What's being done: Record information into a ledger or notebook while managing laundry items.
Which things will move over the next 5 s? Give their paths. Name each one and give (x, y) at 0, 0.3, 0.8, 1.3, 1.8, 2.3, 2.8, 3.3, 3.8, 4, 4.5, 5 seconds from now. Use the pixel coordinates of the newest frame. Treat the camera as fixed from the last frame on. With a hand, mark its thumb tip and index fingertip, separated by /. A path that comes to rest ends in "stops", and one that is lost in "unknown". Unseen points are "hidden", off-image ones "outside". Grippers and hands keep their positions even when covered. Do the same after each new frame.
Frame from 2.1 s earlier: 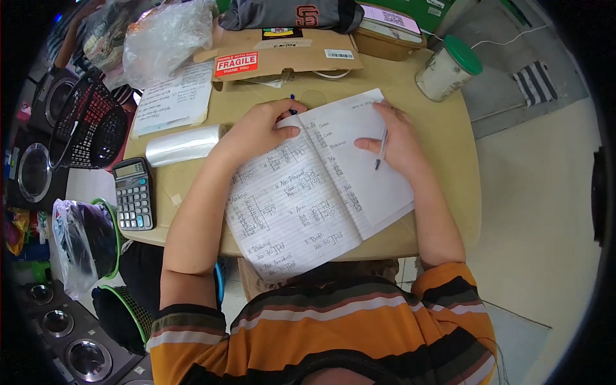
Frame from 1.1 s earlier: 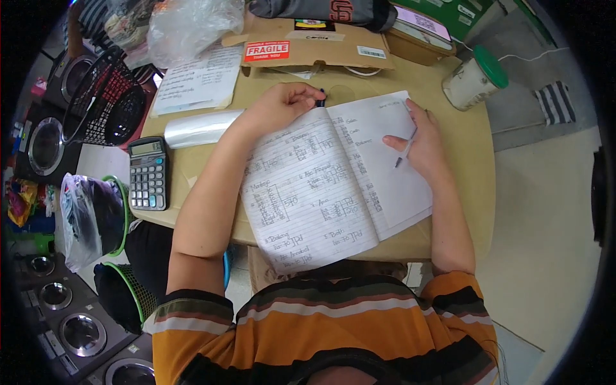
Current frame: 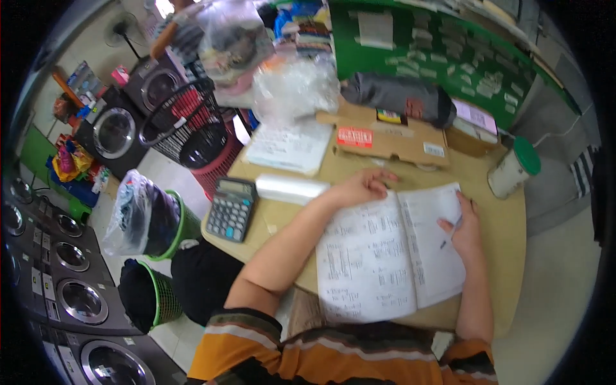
clear ballpoint pen: (450, 234) (454, 229) (454, 231) (448, 234) (447, 236) (475, 251) (451, 251) stops
left hand: (383, 199)/(397, 180) (382, 198)/(399, 180) (381, 201)/(399, 183) (385, 197)/(397, 187) (412, 315)/(433, 274) (409, 319)/(431, 279) stops
right hand: (443, 222)/(460, 192) (443, 217)/(458, 188) (442, 219)/(458, 192) (440, 218)/(455, 192) (436, 228)/(449, 197) (458, 220)/(436, 221) (417, 237)/(430, 246) (413, 238)/(429, 245) (416, 236)/(432, 245) (419, 234)/(434, 244) stops

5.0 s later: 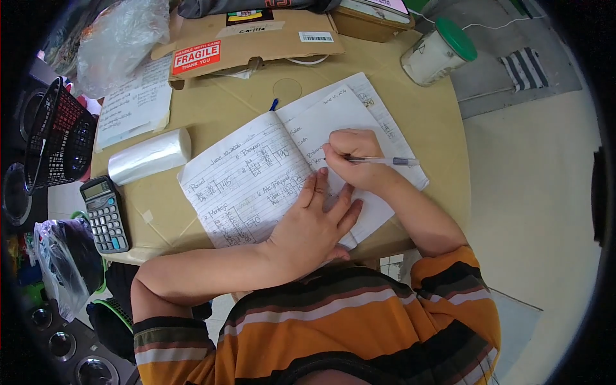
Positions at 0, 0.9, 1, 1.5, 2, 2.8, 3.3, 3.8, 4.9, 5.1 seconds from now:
clear ballpoint pen: (373, 160) (375, 158) (374, 159) (376, 155) (388, 137) (381, 155) (378, 157) (381, 154) stops
right hand: (324, 148)/(347, 155) (327, 143)/(350, 153) (328, 143)/(350, 153) (331, 142)/(352, 152) (358, 114)/(351, 131) (336, 140)/(359, 151) (332, 142)/(356, 150) (334, 143)/(357, 150) (337, 139)/(358, 147) (338, 135)/(361, 144)

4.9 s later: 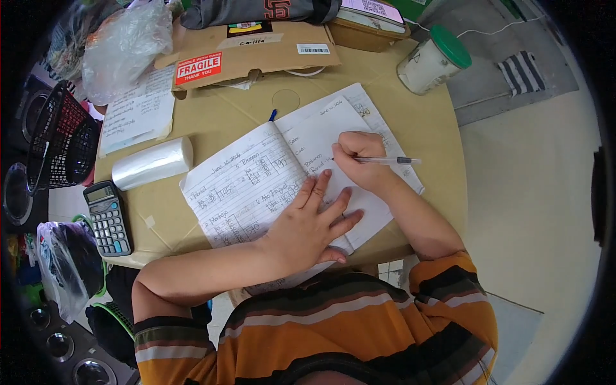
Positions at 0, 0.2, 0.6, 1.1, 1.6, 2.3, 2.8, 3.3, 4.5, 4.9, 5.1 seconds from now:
clear ballpoint pen: (377, 160) (378, 158) (378, 157) (377, 155) (386, 136) (384, 157) (370, 173) (369, 183) (373, 177) (370, 173) (374, 159)
right hand: (334, 148)/(354, 156) (335, 144)/(357, 153) (336, 145)/(358, 153) (334, 143)/(356, 152) (359, 114)/(355, 134) (354, 132)/(342, 144) (323, 161)/(339, 164) (321, 170)/(342, 174) (327, 167)/(343, 171) (323, 164)/(343, 169) (326, 154)/(345, 162)

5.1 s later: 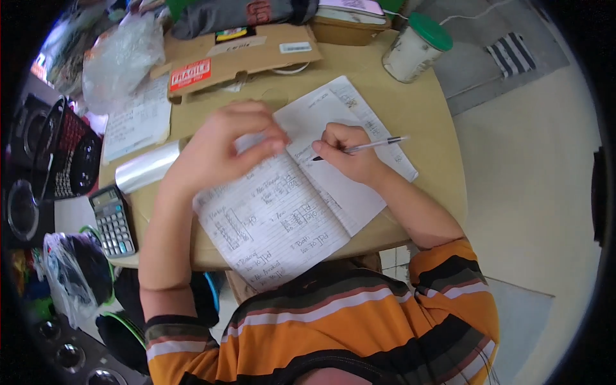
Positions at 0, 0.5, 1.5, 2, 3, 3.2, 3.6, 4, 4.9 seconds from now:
clear ballpoint pen: (362, 147) (358, 143) (360, 158) (363, 164) (359, 163) (363, 160) (363, 161) (365, 157) (366, 156)
left hand: (280, 149)/(276, 143) outside (278, 141)/(284, 130) (281, 149)/(286, 144) (281, 150)/(285, 145) unknown
right hand: (315, 146)/(334, 153) (313, 134)/(316, 146) (314, 152)/(332, 155) (316, 157)/(338, 161) (317, 155)/(336, 158) (319, 156)/(337, 158) (320, 154)/(336, 158) (322, 151)/(339, 155) (323, 149)/(339, 154)

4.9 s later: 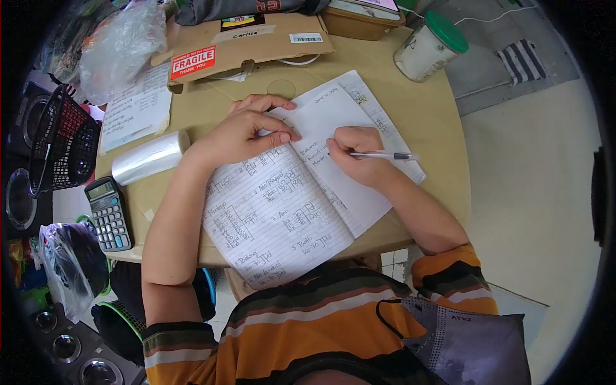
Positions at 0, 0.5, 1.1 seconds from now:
clear ballpoint pen: (375, 155) (382, 151) (390, 137)
right hand: (331, 145)/(348, 151) (338, 139)/(358, 147) (340, 129)/(356, 136)

